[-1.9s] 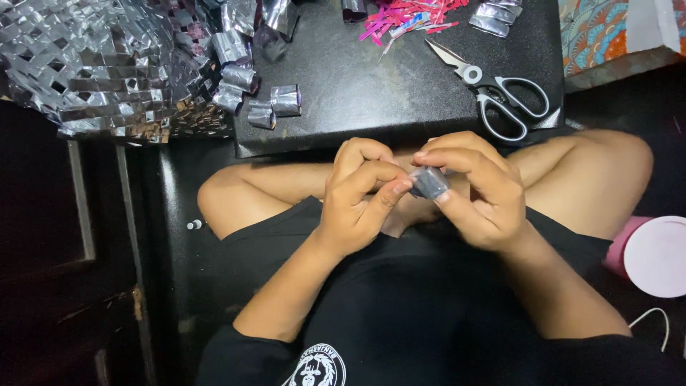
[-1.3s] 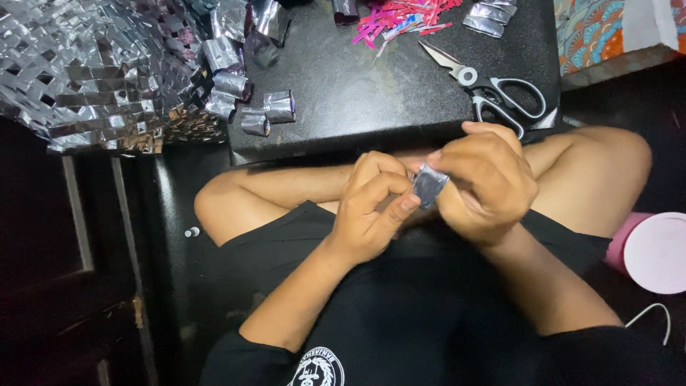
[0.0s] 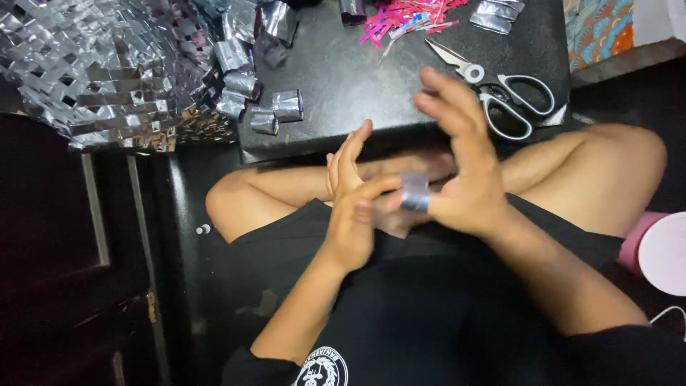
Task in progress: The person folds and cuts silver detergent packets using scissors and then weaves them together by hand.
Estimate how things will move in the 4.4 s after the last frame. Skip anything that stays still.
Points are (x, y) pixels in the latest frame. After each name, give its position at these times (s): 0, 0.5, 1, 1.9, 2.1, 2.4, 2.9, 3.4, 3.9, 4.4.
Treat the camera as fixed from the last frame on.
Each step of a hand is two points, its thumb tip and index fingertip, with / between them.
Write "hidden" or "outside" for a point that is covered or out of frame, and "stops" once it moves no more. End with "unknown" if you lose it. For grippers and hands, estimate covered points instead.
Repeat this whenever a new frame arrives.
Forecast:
folded silver packet loop: (415, 191) (408, 197) (419, 176) (381, 157) (397, 161) (416, 151) (435, 161) (424, 152) (412, 153) (407, 166)
left hand: (366, 201)/(412, 186) (357, 199)/(407, 185) (408, 197)/(406, 187) (382, 163)/(379, 170) (402, 172)/(394, 169) (415, 163)/(403, 156) (432, 171)/(426, 179) (420, 168)/(406, 154) (417, 168)/(410, 163) (401, 173)/(390, 172)
right hand: (378, 203)/(417, 99) (365, 208)/(420, 102) (390, 159)/(421, 115) (384, 178)/(387, 135) (402, 167)/(402, 143) (427, 148)/(431, 137) (434, 141)/(435, 139) (439, 160)/(429, 134) (420, 162)/(408, 146) (403, 173)/(427, 173)

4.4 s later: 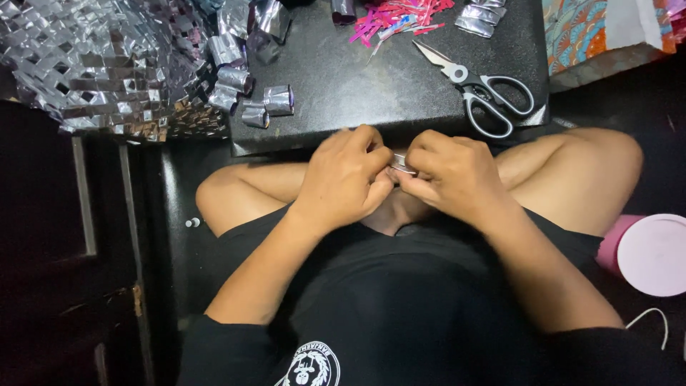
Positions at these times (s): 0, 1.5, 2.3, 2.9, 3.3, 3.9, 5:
folded silver packet loop: (400, 163) (399, 136) (374, 118) (388, 128) (366, 145) (389, 140) (391, 141)
scissors with gray and black handles: (471, 84) (471, 84) (450, 170) (416, 177) (514, 129) (436, 160) (464, 92)
left hand: (392, 169)/(383, 168) (385, 136)/(378, 120) (360, 134)/(352, 131) (383, 134)/(385, 151) (350, 146)/(360, 175) (395, 155)/(382, 129) (387, 136)/(383, 135)
right hand: (395, 171)/(419, 171) (427, 118)/(414, 98) (427, 133)/(420, 72) (400, 138)/(374, 138) (531, 70)/(504, 27) (410, 136)/(415, 135) (400, 142)/(398, 113)

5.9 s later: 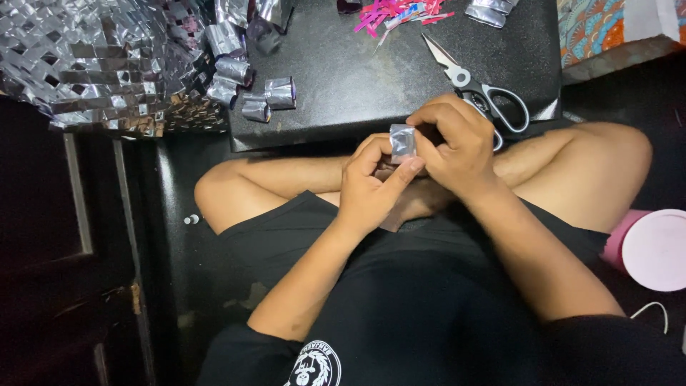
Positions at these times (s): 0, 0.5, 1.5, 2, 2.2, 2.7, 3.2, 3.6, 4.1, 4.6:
folded silver packet loop: (402, 143) (400, 155) (380, 131) (398, 124) (395, 134) (391, 135) (388, 141) (385, 139) (396, 149) (404, 170)
scissors with gray and black handles: (472, 87) (472, 87) (460, 84) (429, 177) (427, 182) (443, 172) (476, 96) (472, 86) stops
left hand: (424, 164)/(408, 163) (413, 173)/(395, 184) (379, 146)/(374, 149) (393, 141)/(367, 112) (397, 147)/(371, 123) (398, 156)/(376, 126) (393, 157)/(399, 159) (393, 144)/(405, 159) (404, 151)/(405, 147) (409, 180)/(409, 174)
right hand: (411, 124)/(410, 123) (414, 133)/(403, 138) (434, 78)/(443, 57) (414, 142)/(388, 124) (410, 147)/(382, 134) (428, 130)/(403, 115) (451, 77)/(449, 35) (433, 113)/(428, 100) (411, 153)/(415, 150) (426, 170)/(420, 169)

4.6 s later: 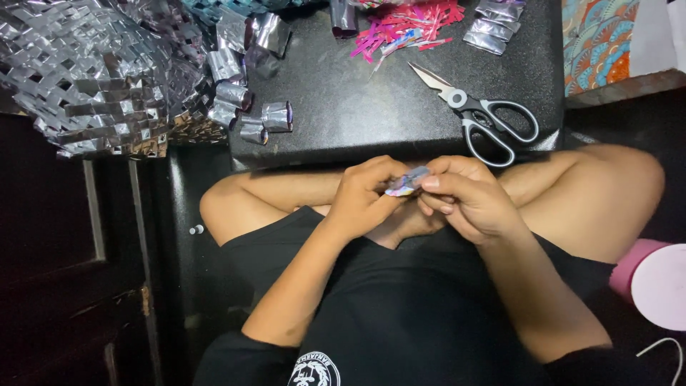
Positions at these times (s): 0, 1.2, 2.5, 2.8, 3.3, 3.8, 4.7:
folded silver packet loop: (407, 181) (401, 231) (428, 236) (428, 208) (407, 195) (398, 180) (419, 172)
left hand: (412, 192)/(412, 186) (372, 238)/(375, 235) (418, 273)/(421, 255) (427, 244)/(418, 230) (386, 187)/(385, 189) (387, 163)/(392, 160) (419, 192)/(404, 161)
right hand: (430, 182)/(423, 181) (431, 244)/(436, 243) (421, 207)/(440, 211) (430, 180)/(455, 201) (423, 178)/(433, 207) (404, 184)/(402, 167) (424, 176)/(426, 156)

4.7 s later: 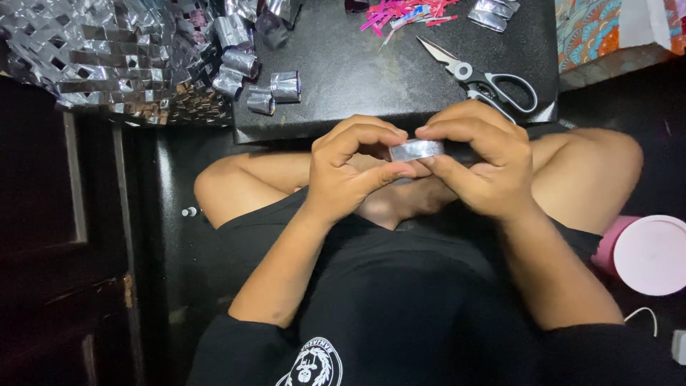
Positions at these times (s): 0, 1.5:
folded silver packet loop: (416, 150) (391, 173)
left hand: (416, 170)/(401, 139) (385, 165)/(385, 155)
right hand: (420, 154)/(422, 134) (389, 190)/(399, 186)

